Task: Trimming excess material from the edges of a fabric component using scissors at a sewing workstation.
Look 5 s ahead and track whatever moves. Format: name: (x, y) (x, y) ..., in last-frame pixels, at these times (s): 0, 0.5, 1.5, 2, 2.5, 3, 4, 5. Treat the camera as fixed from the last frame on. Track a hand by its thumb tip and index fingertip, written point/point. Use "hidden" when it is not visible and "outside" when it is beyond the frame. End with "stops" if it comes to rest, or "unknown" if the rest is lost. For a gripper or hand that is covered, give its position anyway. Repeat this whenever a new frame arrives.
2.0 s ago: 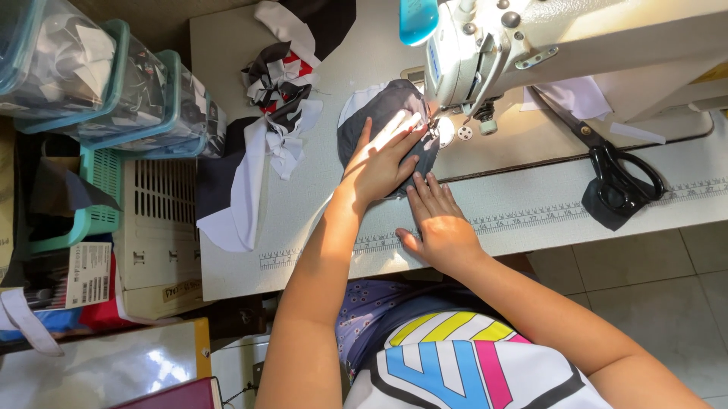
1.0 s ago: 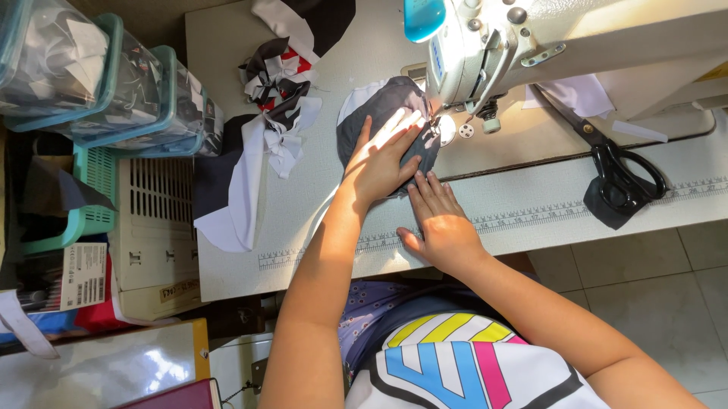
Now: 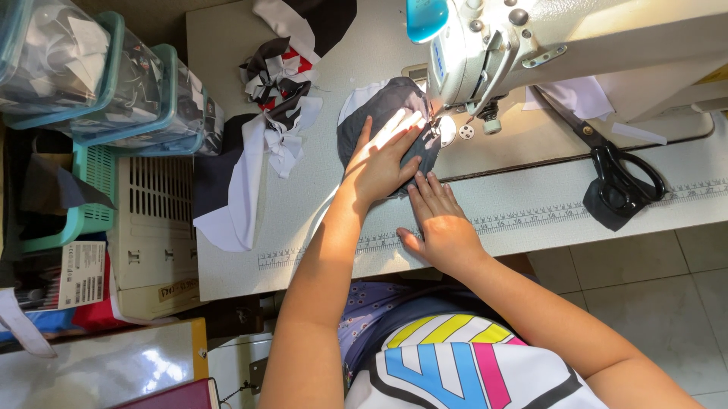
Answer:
round dark grey, pink and white fabric pad: (387, 134) (387, 135) (381, 132) (382, 142) stops
left hand: (418, 162)/(419, 129) (418, 162)/(419, 129) (420, 149)/(408, 123) (420, 145)/(396, 114) (417, 141)/(379, 120) (420, 152)/(372, 131) (418, 141)/(408, 110) (380, 150)/(374, 118)
right hand: (397, 230)/(411, 187) (397, 231)/(411, 187) (411, 218)/(424, 175) (446, 194)/(440, 159) (457, 179)/(468, 156) (450, 185)/(449, 161) stops

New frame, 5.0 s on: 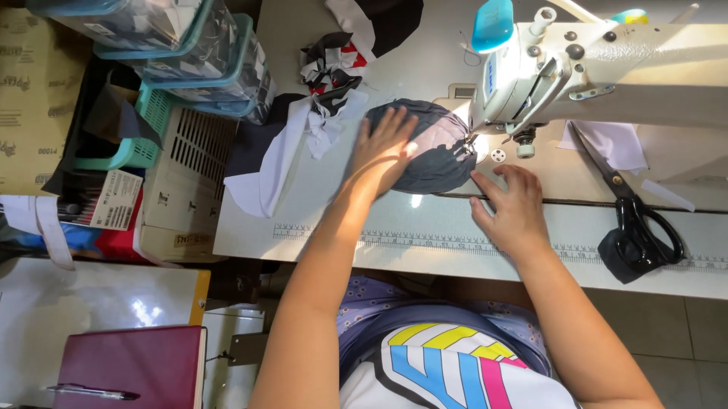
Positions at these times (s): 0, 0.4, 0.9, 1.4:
left hand: (413, 149)/(414, 119) (339, 111)/(341, 85) (365, 157)/(369, 144) (442, 172)/(440, 140)

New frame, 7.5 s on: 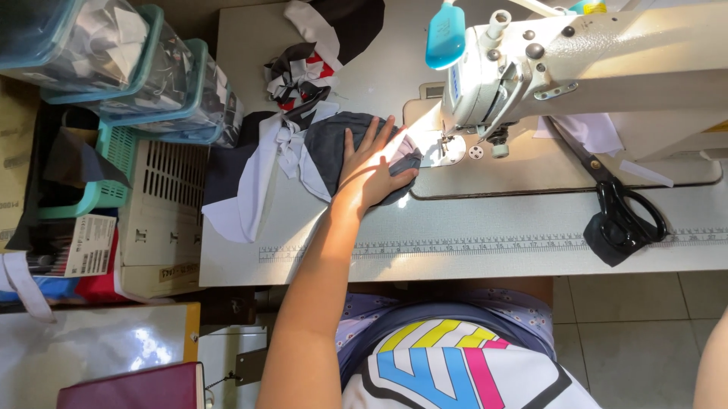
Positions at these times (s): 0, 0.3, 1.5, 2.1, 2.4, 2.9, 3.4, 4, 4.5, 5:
round dark grey, pink and white fabric pad: (359, 159) (353, 161) (355, 163) (354, 161) (354, 161) (352, 169) (356, 189) (358, 190) stops
large black-handled scissors: (604, 180) (604, 180) (494, 266) (448, 228) (448, 234) (483, 268) (472, 287) (486, 283) (476, 273) (489, 252)
left hand: (414, 173)/(402, 128) (403, 185)/(399, 140) (410, 164)/(406, 170) (412, 167)/(405, 165) (409, 165)/(403, 163) (405, 198)/(403, 173) (407, 216)/(404, 190) (410, 204)/(408, 212) (401, 207)/(401, 212) (398, 204)/(401, 209)
right hand: (687, 202)/(691, 188) (676, 212)/(677, 197) (520, 294)/(504, 303) (457, 246)/(453, 265) (460, 252)/(454, 269) (497, 300)/(491, 309) (507, 316)/(487, 327) (512, 328)/(507, 327) (494, 321)/(505, 318) (511, 309)/(526, 281)

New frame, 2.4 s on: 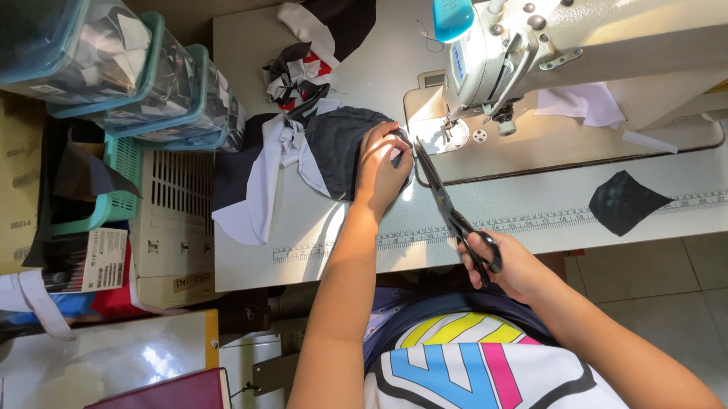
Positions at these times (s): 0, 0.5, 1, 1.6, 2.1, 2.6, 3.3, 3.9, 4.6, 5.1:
round dark grey, pink and white fabric pad: (355, 155) (354, 162) (360, 181) (362, 183) (364, 185) (364, 186) (364, 187) (367, 188) (385, 196) (391, 206)
large black-handled scissors: (455, 218) (492, 248) (483, 268) (497, 264) (486, 254) (496, 233) (499, 221) (524, 221) (487, 256) (477, 248)
left hand: (409, 154)/(404, 152) (409, 186)/(404, 163) (413, 204)/(407, 179) (414, 192)/(413, 200) (406, 195)/(407, 200) (403, 192)/(406, 197) (404, 194)/(407, 198) (390, 201)/(406, 222) (389, 207)/(392, 213) (385, 209)/(387, 214)
right hand: (469, 234)/(464, 252) (510, 278)/(504, 288) (522, 291)/(502, 307) (527, 305)/(522, 305) (509, 299)/(519, 296) (524, 286)/(536, 257) (543, 267)/(547, 233) (555, 273)/(562, 242) (510, 308)/(516, 278) (500, 285)/(509, 264)

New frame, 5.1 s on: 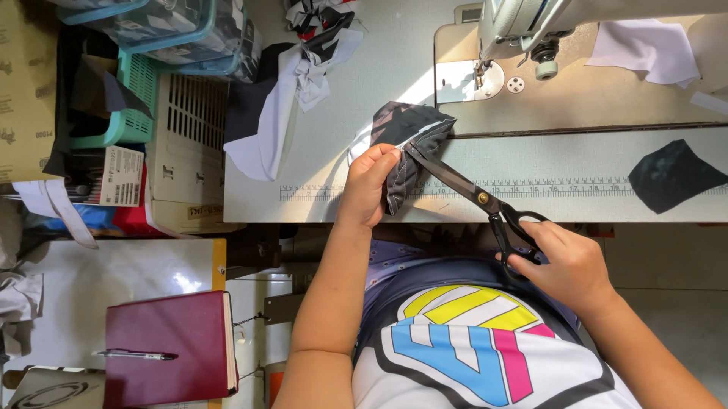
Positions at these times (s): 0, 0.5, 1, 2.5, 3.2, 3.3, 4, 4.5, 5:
round dark grey, pink and white fabric pad: (404, 150) (406, 177) stops
large black-handled scissors: (493, 207) (539, 181) (543, 183) (554, 211) (535, 209) (534, 207) (536, 202) (534, 200) (547, 213)
left hand: (398, 153)/(399, 159) (388, 159)/(392, 161) (357, 139)/(358, 119) (438, 122)/(426, 83) (451, 136)/(447, 139) (448, 137)/(445, 142) (443, 139)/(444, 139) (444, 137)/(445, 137) (468, 200)/(455, 157)
right hand: (511, 247)/(525, 226) (534, 231)/(545, 216) (543, 232)/(560, 215) (570, 269)/(579, 244) (554, 260)/(568, 230) (554, 258)/(569, 229) (559, 250)/(574, 224) (561, 245)/(569, 219) (558, 270)/(567, 247)

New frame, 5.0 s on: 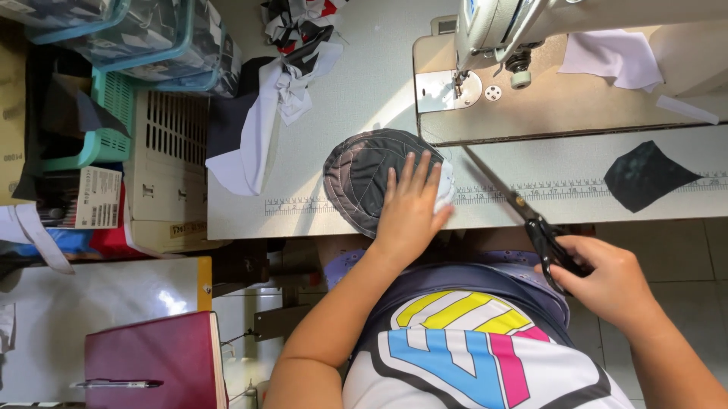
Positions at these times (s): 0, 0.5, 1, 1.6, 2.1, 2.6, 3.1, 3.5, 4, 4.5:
round dark grey, pink and white fabric pad: (387, 184) (382, 185) (383, 185) (381, 187) (470, 216) (396, 201) (324, 205) (330, 199) (332, 208) (329, 207)
large black-handled scissors: (530, 216) (518, 247) (512, 241) (537, 217) (563, 247) (555, 211) (526, 198) (465, 171) (424, 168) (424, 167)
left hand: (453, 207)/(439, 165) (436, 202)/(430, 173) (437, 202)/(431, 172) (457, 226)/(429, 169) (495, 269)/(525, 234) (332, 158)/(334, 145) (350, 197)/(336, 164) (338, 188)/(320, 158) (346, 206)/(332, 166) (347, 206)/(333, 166)
right hand: (544, 272)/(551, 249) (538, 298)/(538, 282) (530, 292)/(529, 282) (546, 269)/(541, 252) (551, 269)/(548, 259) (559, 247)/(559, 232) (555, 247)/(548, 238) (506, 221)/(507, 193) (459, 209)/(464, 174) (458, 205)/(460, 178)

